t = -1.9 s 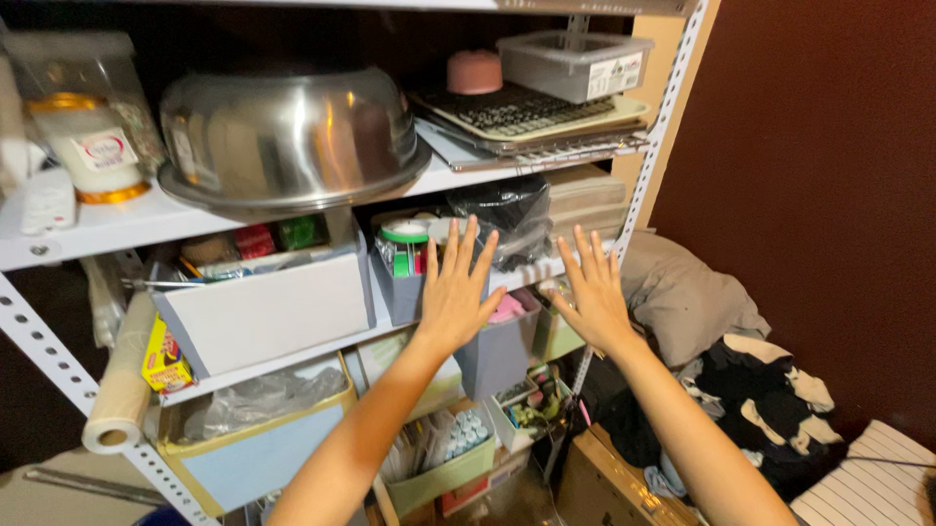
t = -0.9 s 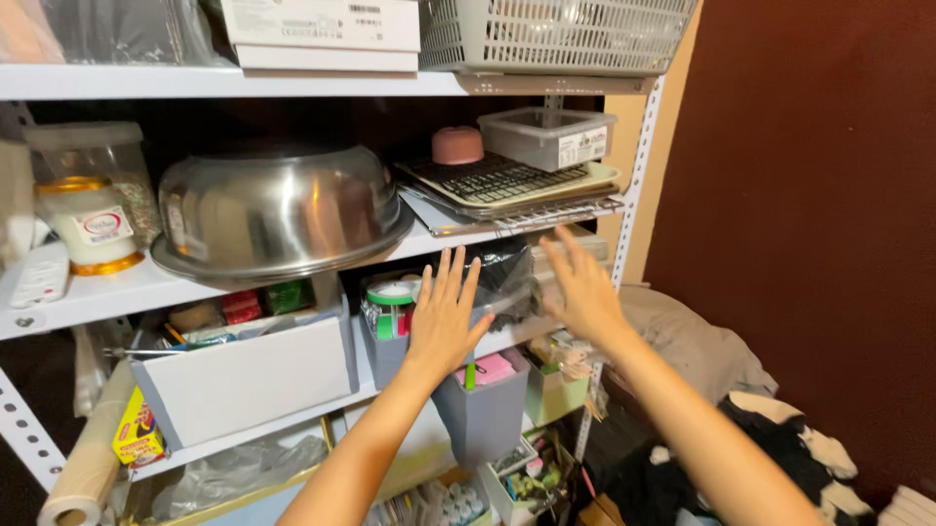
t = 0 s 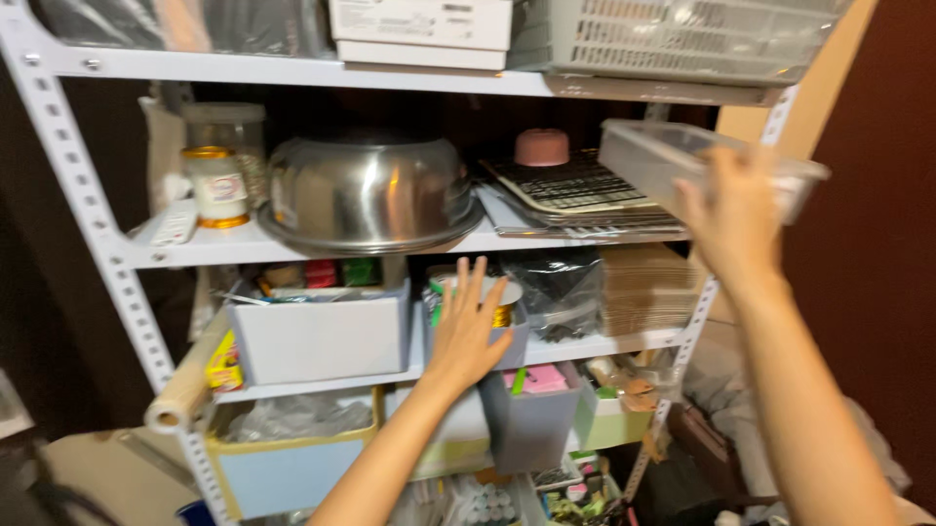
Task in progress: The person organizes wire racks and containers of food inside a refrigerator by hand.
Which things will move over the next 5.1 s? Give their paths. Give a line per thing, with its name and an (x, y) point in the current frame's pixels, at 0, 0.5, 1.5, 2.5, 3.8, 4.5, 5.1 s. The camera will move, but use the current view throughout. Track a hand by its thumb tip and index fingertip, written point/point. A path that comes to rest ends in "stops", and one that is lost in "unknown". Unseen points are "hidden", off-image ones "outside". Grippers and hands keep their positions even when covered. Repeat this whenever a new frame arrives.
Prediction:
clear plastic container with label: (705, 171) (555, 193) (370, 147) (379, 131) stops
small pink bowl: (541, 148) (541, 148) (541, 148) (541, 148) (547, 174) (579, 156) (479, 190)
black wire cooling rack: (570, 183) (570, 183) (570, 183) (538, 188) (605, 198) (705, 229) (814, 276)
left hand: (509, 333)/(502, 277) (487, 322)/(477, 273) (430, 309)/(425, 257) (476, 285)/(473, 250) (543, 194)/(512, 176) (603, 174)/(551, 129) (497, 207)/(457, 155)
right hand: (677, 184)/(703, 160) (586, 207)/(614, 187) (430, 190)/(421, 163) (587, 201)/(573, 182) (651, 221)/(664, 207) (764, 274)/(745, 239) outside/(925, 338)

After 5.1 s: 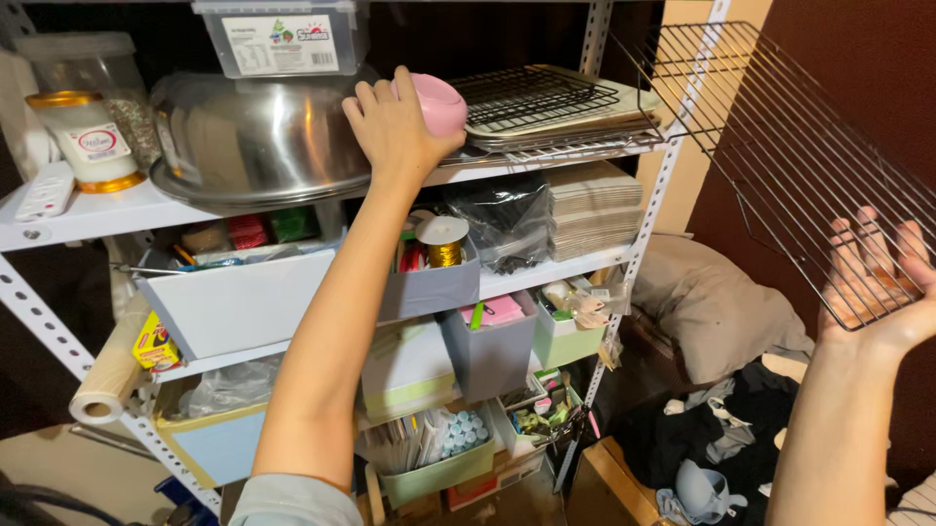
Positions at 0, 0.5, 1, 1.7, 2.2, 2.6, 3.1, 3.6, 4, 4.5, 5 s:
small pink bowl: (436, 107) (526, 103) (794, 291) (823, 363) (813, 357) (818, 343) (777, 313) (758, 292) (776, 304) outside hidden
black wire cooling rack: (797, 168) (829, 185) (804, 320) (803, 337) (787, 327) (790, 315) (757, 290) (720, 263) (737, 272) outside hidden
black wire cooling rack: (529, 98) (529, 98) (529, 98) (529, 98) (511, 44) (551, 56) (526, 42) (521, 22) (553, 53) (508, 267) outside
left hand: (455, 130)/(399, 69) (542, 121)/(495, 74) (788, 341)/(770, 221) (557, 94)/(552, 64) (501, 76)/(492, 61) (542, 40)/(509, 22) (484, 52)/(485, 63) (475, 23)/(495, 15) (485, 87)/(481, 59) (446, 302)/(432, 260) outside
right hand: (923, 258)/(910, 219) (930, 286)/outside (893, 368)/(892, 339) (899, 435)/(915, 401) (890, 418)/(901, 383) (902, 414)/(910, 370) (853, 365)/(863, 333) (829, 345)/(834, 312) (849, 357)/(856, 319) outside unknown

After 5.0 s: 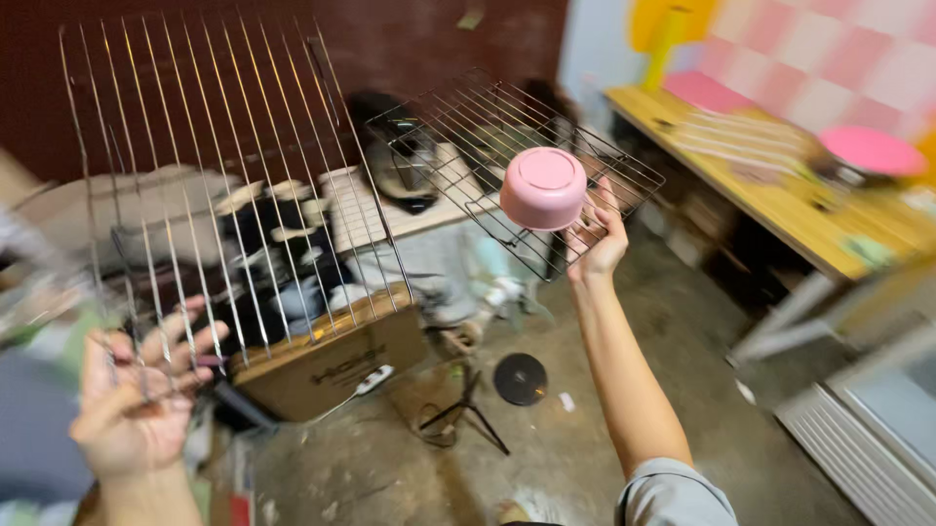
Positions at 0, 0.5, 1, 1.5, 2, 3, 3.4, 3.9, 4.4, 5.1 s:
small pink bowl: (544, 188) (863, 282) outside outside (881, 155) (763, 125) (752, 132) (685, 107) (603, 135) (501, 209)
black wire cooling rack: (515, 168) (830, 256) outside (912, 167) (852, 140) (722, 135) (706, 146) (727, 135) stops
black wire cooling rack: (227, 197) (646, 145) (718, 134) (668, 136) (723, 134) (724, 126) stops
left hand: (137, 370)/(128, 360) (568, 258)/(555, 231) (690, 219)/(681, 203) (668, 168)/(661, 166) (697, 141)/(694, 142) (765, 139)/(763, 121) (757, 143)/(749, 124) (696, 119)/(673, 97) (619, 134)/(588, 134) (518, 215)/(484, 207)
right hand: (604, 214)/(604, 179) outside outside outside (918, 164)/(923, 157) (779, 145)/(772, 139) (770, 146)/(765, 145) (723, 134)/(721, 132) (623, 161)/(614, 163) (595, 184)/(586, 186)

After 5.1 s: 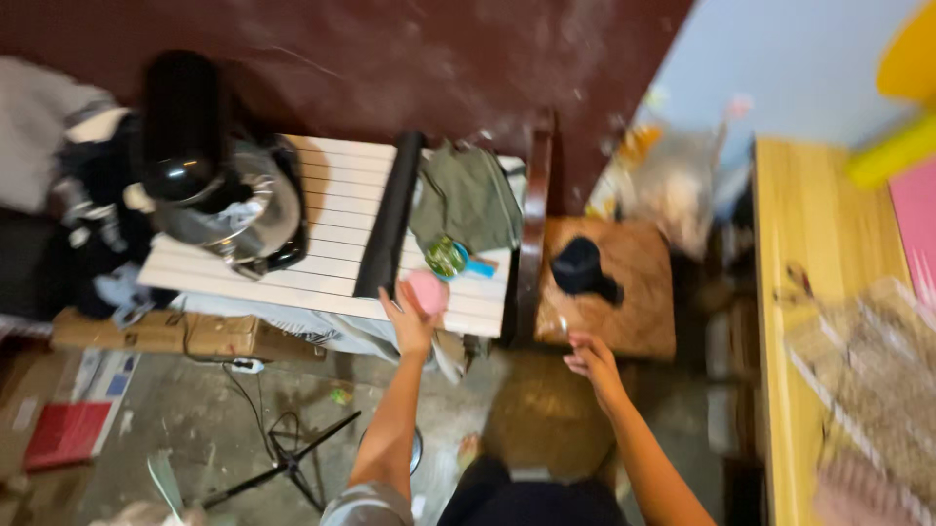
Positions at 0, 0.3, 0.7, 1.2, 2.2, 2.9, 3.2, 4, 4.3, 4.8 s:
black wire cooling rack: (877, 397) (877, 397) (877, 397) (877, 397) outside outside outside outside outside outside
black wire cooling rack: (880, 373) (880, 373) (880, 373) (880, 373) outside outside outside outside outside outside
white wire fridge shelf: (875, 373) (875, 373) (875, 373) (875, 373) (875, 373) (875, 373) (919, 430) outside outside outside
left hand: (443, 313)/(396, 281) (453, 308)/(415, 286) (621, 402)/(630, 374) (750, 487)/(772, 477) (792, 352)/(780, 361) (810, 339)/(821, 327) (873, 335)/(859, 324) (886, 343)/(870, 348) (867, 356)/(860, 349) (922, 349)/(903, 356)
right hand: (581, 349)/(574, 336) (584, 378)/(579, 362) (669, 446)/(670, 433) outside (884, 500)/(857, 486) (871, 525)/(848, 515) (848, 492)/(862, 497) outside/(844, 525) outside outside

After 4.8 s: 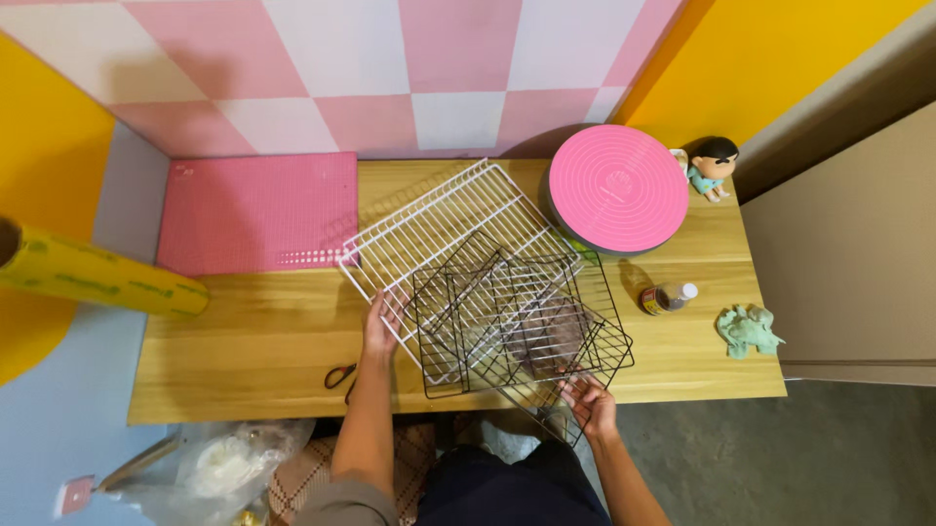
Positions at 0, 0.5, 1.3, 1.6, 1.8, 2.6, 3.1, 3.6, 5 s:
black wire cooling rack: (524, 333) (530, 345) (486, 324) (508, 286) stops
black wire cooling rack: (519, 321) (533, 336) (466, 295) (490, 252) stops
white wire fridge shelf: (459, 269) (331, 273) (402, 343) (585, 323) (781, 340) outside outside outside outside
left hand: (378, 287)/(385, 284) (245, 320)/(263, 310) (293, 412)/(273, 380) (446, 368)/(463, 345) (643, 359)/(647, 339) outside outside outside outside
right hand: (585, 391)/(572, 359) (598, 384)/(582, 354) (531, 328)/(508, 323) (712, 363)/(659, 338) (851, 438)/(847, 402) outside outside outside outside

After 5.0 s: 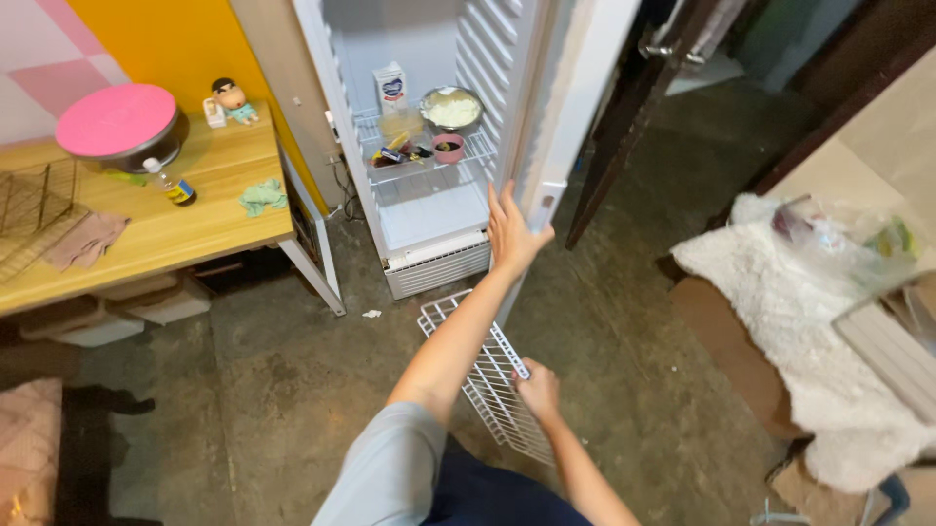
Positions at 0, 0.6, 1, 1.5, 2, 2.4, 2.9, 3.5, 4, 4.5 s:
white wire fridge shelf: (490, 377) (435, 232) (410, 156) (415, 109) (429, 79) (436, 74) (432, 22) outside outside outside
glass refrigerator door: (563, 131) (649, 71) stops
left hand: (550, 227)/(506, 181) (350, 267)/(323, 265) (341, 219)/(353, 224) (338, 163)/(344, 167) (344, 138)/(349, 144) (346, 145)/(350, 151) (345, 91)/(350, 100) (328, 99)/(349, 103) (338, 114)/(350, 114) (355, 68)/(357, 92)
right hand: (519, 376)/(514, 374) (476, 259)/(477, 250) (468, 222)/(477, 213) (474, 223)/(487, 218) (477, 189)/(490, 185) (482, 180)/(495, 175) (486, 130)/(497, 126) (471, 73)/(477, 68) (435, 27)/(438, 29) (433, 41)/(427, 55)

